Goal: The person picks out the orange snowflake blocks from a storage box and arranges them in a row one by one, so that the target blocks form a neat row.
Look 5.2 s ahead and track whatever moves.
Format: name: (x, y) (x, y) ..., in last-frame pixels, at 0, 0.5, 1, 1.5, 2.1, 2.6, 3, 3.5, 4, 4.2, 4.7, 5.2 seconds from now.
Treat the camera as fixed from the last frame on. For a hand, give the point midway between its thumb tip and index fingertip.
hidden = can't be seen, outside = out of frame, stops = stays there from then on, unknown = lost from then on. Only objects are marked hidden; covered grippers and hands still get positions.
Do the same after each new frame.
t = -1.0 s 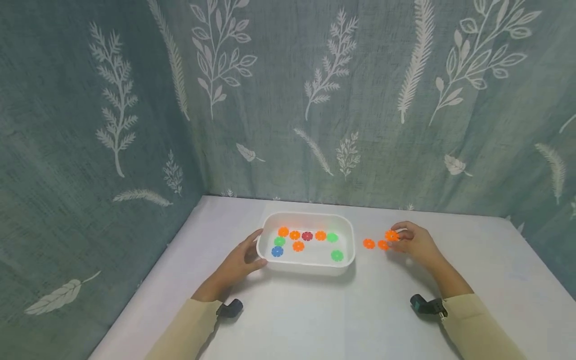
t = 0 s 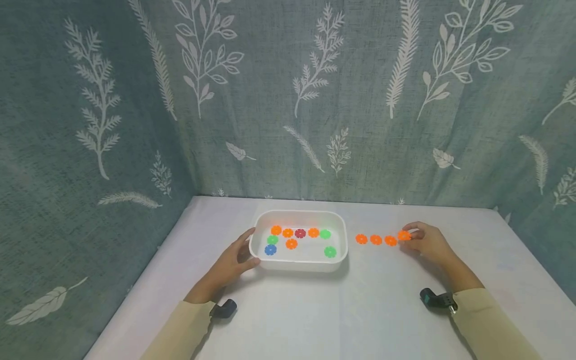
right hand: (392, 235) (393, 239) (395, 242) (394, 242) (392, 239) (354, 224) (332, 221) (307, 223) (301, 224) (302, 226) (300, 236) (302, 241)

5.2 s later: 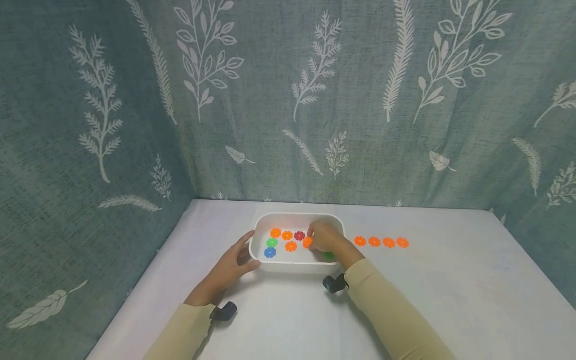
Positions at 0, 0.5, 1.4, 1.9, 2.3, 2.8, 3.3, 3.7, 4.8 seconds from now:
orange snowflake block: (308, 242) (304, 239) (318, 231) (334, 228) (346, 229) (362, 230) (376, 231) (390, 232) (416, 239)
right hand: (301, 243) (298, 241) (312, 231) (327, 227) (340, 228) (354, 228) (369, 230) (381, 231) (408, 239)

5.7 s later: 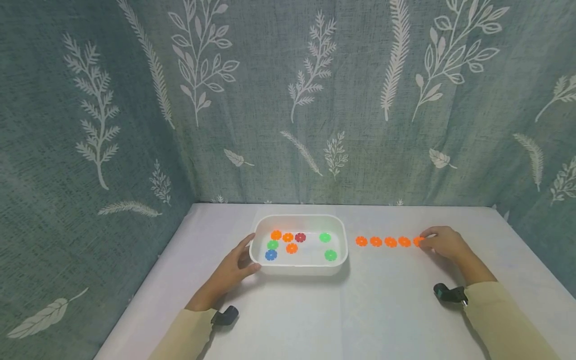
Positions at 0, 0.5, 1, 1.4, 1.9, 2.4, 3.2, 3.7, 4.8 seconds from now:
right hand: (413, 241) (413, 242) (414, 237) (395, 226) (363, 221) (338, 219) (308, 223) (297, 230) (289, 253)

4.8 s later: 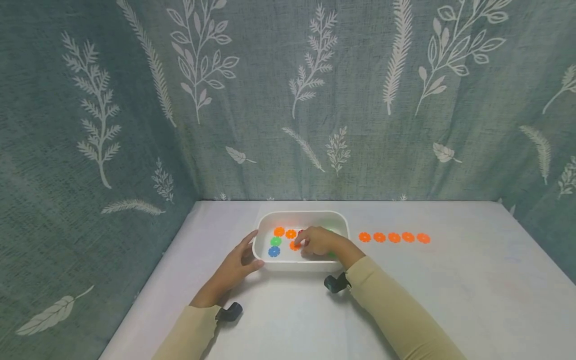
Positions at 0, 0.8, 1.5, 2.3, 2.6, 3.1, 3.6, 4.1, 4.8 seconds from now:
orange snowflake block: (295, 245) (303, 246) (304, 245) (305, 236) (311, 234) (324, 230) (335, 227) (352, 228) (379, 233)
right hand: (292, 250) (296, 247) (296, 246) (300, 237) (304, 234) (316, 230) (328, 228) (343, 227) (370, 233)

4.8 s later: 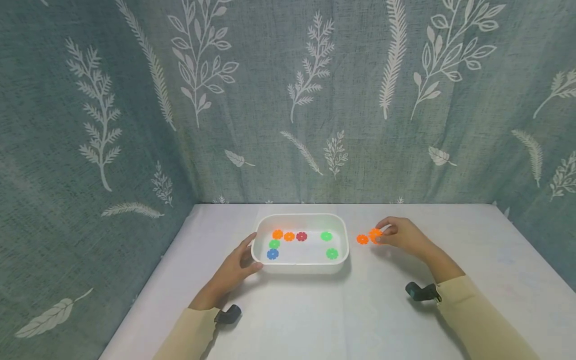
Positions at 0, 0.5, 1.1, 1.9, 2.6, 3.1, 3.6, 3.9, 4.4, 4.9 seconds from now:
orange snowflake block: (376, 235) (393, 236) (413, 237) (431, 237) (434, 237) stops
right hand: (367, 234) (385, 235) (406, 237) (424, 236) (427, 236) (428, 238) (426, 241) (426, 240) (420, 234) (391, 229)

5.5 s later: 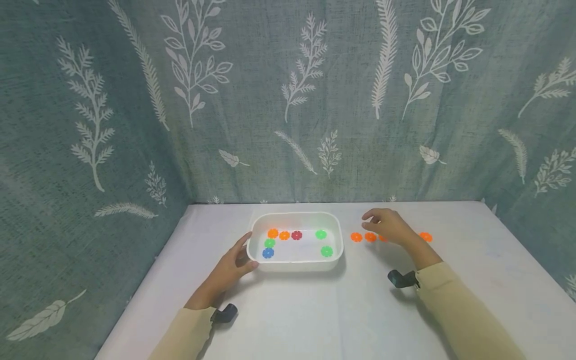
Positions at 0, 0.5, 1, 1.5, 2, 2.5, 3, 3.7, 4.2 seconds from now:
right hand: (355, 222) (331, 217) (303, 218) (284, 225) (277, 238) (278, 241) (281, 245) (283, 243) (282, 239)

